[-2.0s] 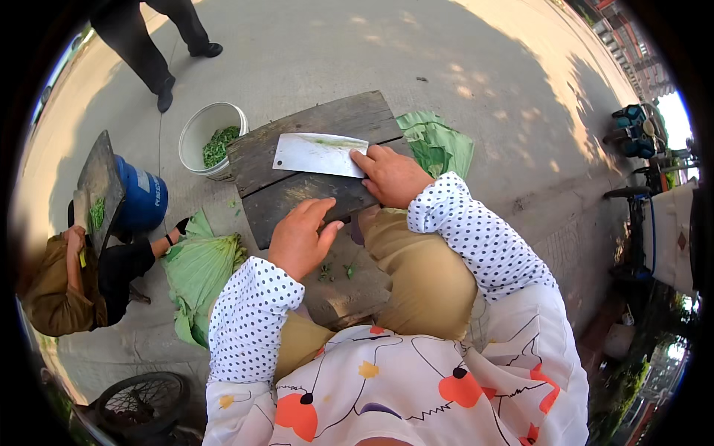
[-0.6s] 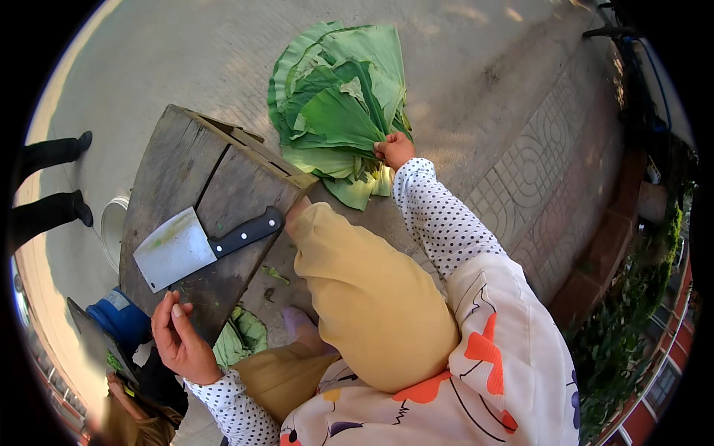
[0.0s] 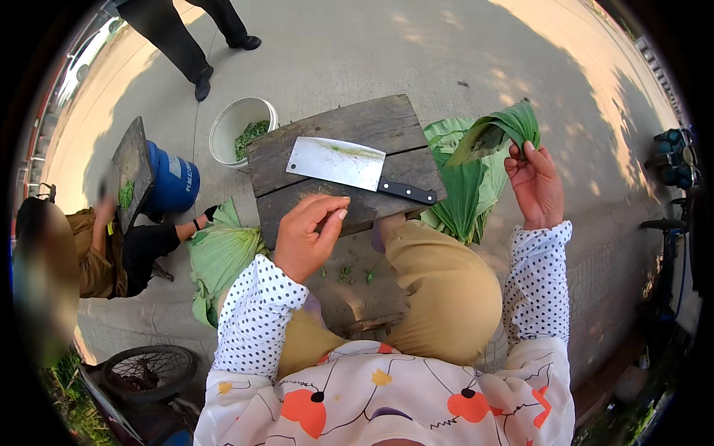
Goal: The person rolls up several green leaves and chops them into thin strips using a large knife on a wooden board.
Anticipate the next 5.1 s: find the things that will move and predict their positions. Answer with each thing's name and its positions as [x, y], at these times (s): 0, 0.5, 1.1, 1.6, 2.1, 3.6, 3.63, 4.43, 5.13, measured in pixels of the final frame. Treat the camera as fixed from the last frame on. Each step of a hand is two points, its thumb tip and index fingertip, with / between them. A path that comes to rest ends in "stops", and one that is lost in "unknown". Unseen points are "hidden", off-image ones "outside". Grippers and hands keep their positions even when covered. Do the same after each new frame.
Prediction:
bunch of large green leaves: [499, 132] [313, 143] [308, 184] [296, 187] [317, 177] [219, 189] [220, 187] [236, 196] [251, 200]
folded green leaf with pale underside: hidden hidden hidden hidden hidden [307, 164] [309, 164] [506, 67] [375, 113]
left hand: [339, 214]/[343, 201] [301, 190]/[303, 183] [309, 206]/[325, 215] [305, 205]/[320, 191] [284, 205]/[291, 178] [196, 201]/[208, 175] [196, 201]/[208, 176] [209, 204]/[223, 181] [226, 204]/[241, 185]
right hand: [530, 142]/[527, 137] [382, 209]/[380, 207] [371, 218]/[371, 210] [343, 178]/[328, 183] [413, 94]/[404, 96] [361, 220]/[368, 205] [361, 214]/[368, 201] [531, 19]/[524, 20] [447, 136]/[444, 140]

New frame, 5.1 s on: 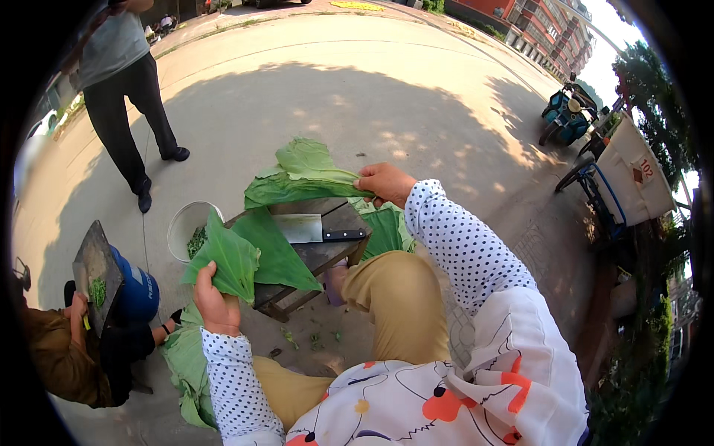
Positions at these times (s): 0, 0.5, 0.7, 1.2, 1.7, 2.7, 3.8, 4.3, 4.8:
bunch of large green leaves: [226, 259] [237, 254] [240, 248] [238, 251] [238, 257] [211, 270] [208, 274] stops
folded green leaf with pale underside: [303, 178] [288, 172] [250, 175] hidden hidden hidden hidden hidden hidden
folded green leaf: [273, 252] [273, 252] [273, 252] [273, 252] [273, 252] [273, 252] [273, 252] [232, 267] [250, 225]
left hand: [208, 263]/[216, 248] [239, 255]/[236, 240] [249, 258]/[246, 243] [238, 262]/[255, 240] [229, 264]/[236, 252] [200, 275]/[206, 258] [198, 274]/[204, 262] [197, 276]/[203, 262] [191, 279]/[197, 265]
right hand: [353, 179]/[352, 184] [321, 151]/[313, 143] [286, 216]/[263, 205] [286, 287]/[266, 270] [283, 291]/[274, 279] [315, 284]/[284, 274] [303, 287]/[279, 272] [292, 277]/[279, 262] [308, 186]/[299, 195]

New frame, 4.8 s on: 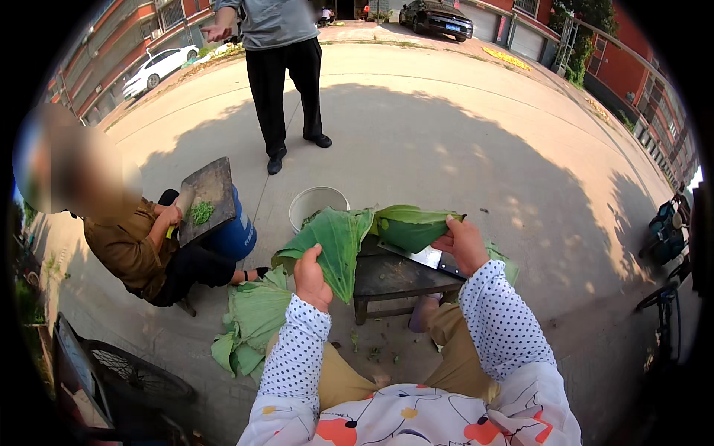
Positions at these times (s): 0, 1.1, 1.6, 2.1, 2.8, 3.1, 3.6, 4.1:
bunch of large green leaves: [331, 245] [362, 255] [358, 255] [367, 258] [362, 253] [363, 252] [379, 249] [397, 278]
folded green leaf: [411, 226] [410, 229] [413, 235] [424, 245] [402, 250] [406, 279] [402, 281] [415, 309]
left hand: [319, 245]/[329, 237] [352, 247]/[362, 243] [347, 246]/[358, 242] [356, 245]/[368, 242] [373, 244]/[376, 236] [381, 252]/[380, 241] [389, 254]/[390, 241] [400, 264]/[400, 251]
right hand: [450, 219]/[438, 223] [436, 216]/[430, 208] [444, 224]/[432, 209] [432, 217]/[422, 206] [409, 230]/[399, 220] [398, 243]/[392, 231] [398, 259]/[410, 251] [421, 259]/[419, 262]

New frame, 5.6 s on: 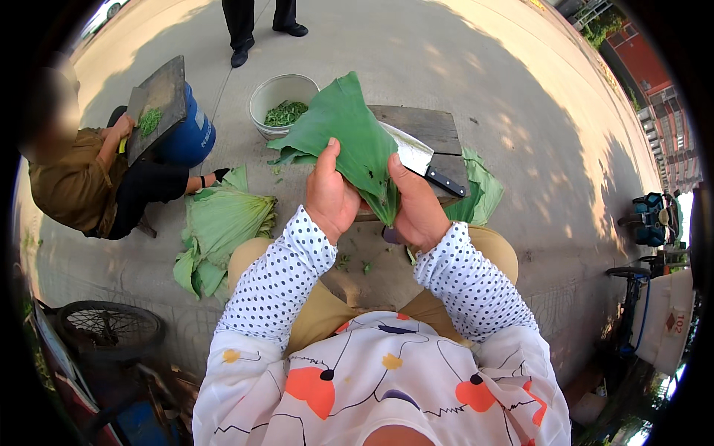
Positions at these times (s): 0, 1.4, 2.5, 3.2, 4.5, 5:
bunch of large green leaves: [344, 136] [370, 148] [368, 156] [362, 161] [365, 152] [363, 166]
left hand: [329, 138]/[357, 130] [345, 190]/[330, 182] [331, 186]/[325, 180] [336, 193]/[331, 184] [336, 178]/[338, 173] [339, 190]/[346, 180]
right hand: [395, 158]/[364, 164] [371, 193]/[373, 190] [357, 206]/[355, 196] [362, 207]/[358, 198] [378, 185]/[377, 174] [376, 187]/[377, 180]

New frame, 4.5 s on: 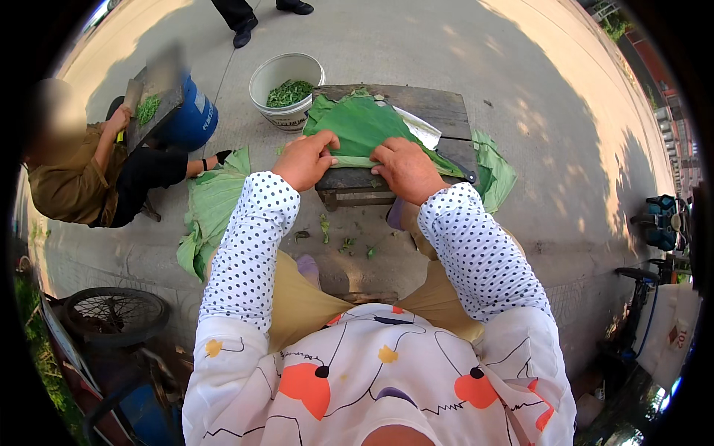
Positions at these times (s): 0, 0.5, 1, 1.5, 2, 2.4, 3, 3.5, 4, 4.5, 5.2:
cleaver with black handle: [422, 132] [422, 132] [422, 132] [422, 132] [422, 132] [422, 132] [422, 132] [419, 133] [478, 116] [433, 158] [437, 161]
bunch of large green leaves: [363, 136] [360, 151] [363, 143] [359, 154] [365, 149] [369, 160] [354, 169] [361, 124] [373, 149] [380, 165] [395, 162]
left hand: [332, 164]/[334, 159] [335, 176]/[341, 166] [345, 162]/[351, 149] [340, 166]/[344, 153] [348, 153]/[355, 141] [356, 158]/[365, 148] [348, 153]/[337, 141] [345, 139]/[356, 123] [355, 157]/[367, 145] [360, 177]/[369, 162] [379, 174]/[395, 162]
right hand: [376, 171]/[375, 160] [374, 174]/[376, 166] [375, 156]/[376, 149] [377, 169]/[372, 163] [378, 162]/[377, 155] [375, 169]/[379, 156] [356, 179]/[364, 170] [434, 171]/[440, 141] [490, 161]/[495, 150] [425, 190]/[434, 187] [432, 202]/[435, 195]

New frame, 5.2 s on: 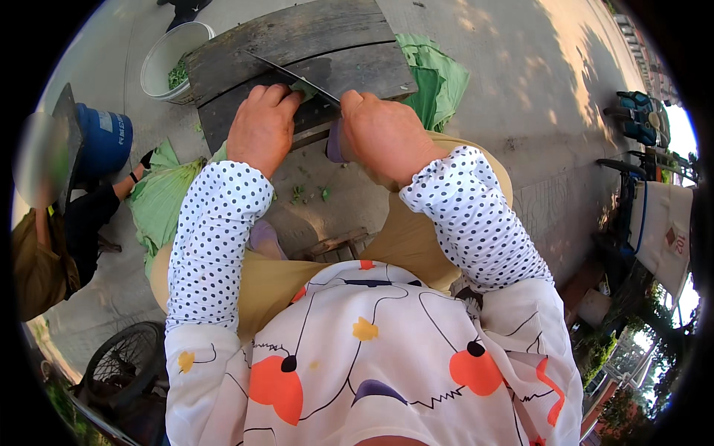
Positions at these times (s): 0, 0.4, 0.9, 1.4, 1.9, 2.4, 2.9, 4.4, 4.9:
cleaver with black handle: [299, 81] [279, 58] [290, 84] [275, 66] [272, 63] [287, 93] [277, 79] [281, 92] [268, 70]
bunch of large green leaves: [301, 94] [300, 92] [302, 99] [303, 92] [296, 97] [296, 103] [295, 96] [291, 104] [288, 99]
left hand: [287, 115]/[301, 93] [291, 109]/[301, 94] [293, 113]/[303, 98] [294, 109]/[302, 94] [293, 111]/[301, 95] [288, 113]/[299, 98] [285, 115]/[295, 99] stops
right hand: [361, 125]/[362, 116] [326, 97]/[333, 91] [354, 130]/[354, 116] [333, 99]/[344, 94] [326, 99]/[332, 92] [357, 129]/[359, 120] [341, 110]/[349, 104] [350, 123]/[358, 118] [324, 103]/[330, 98]

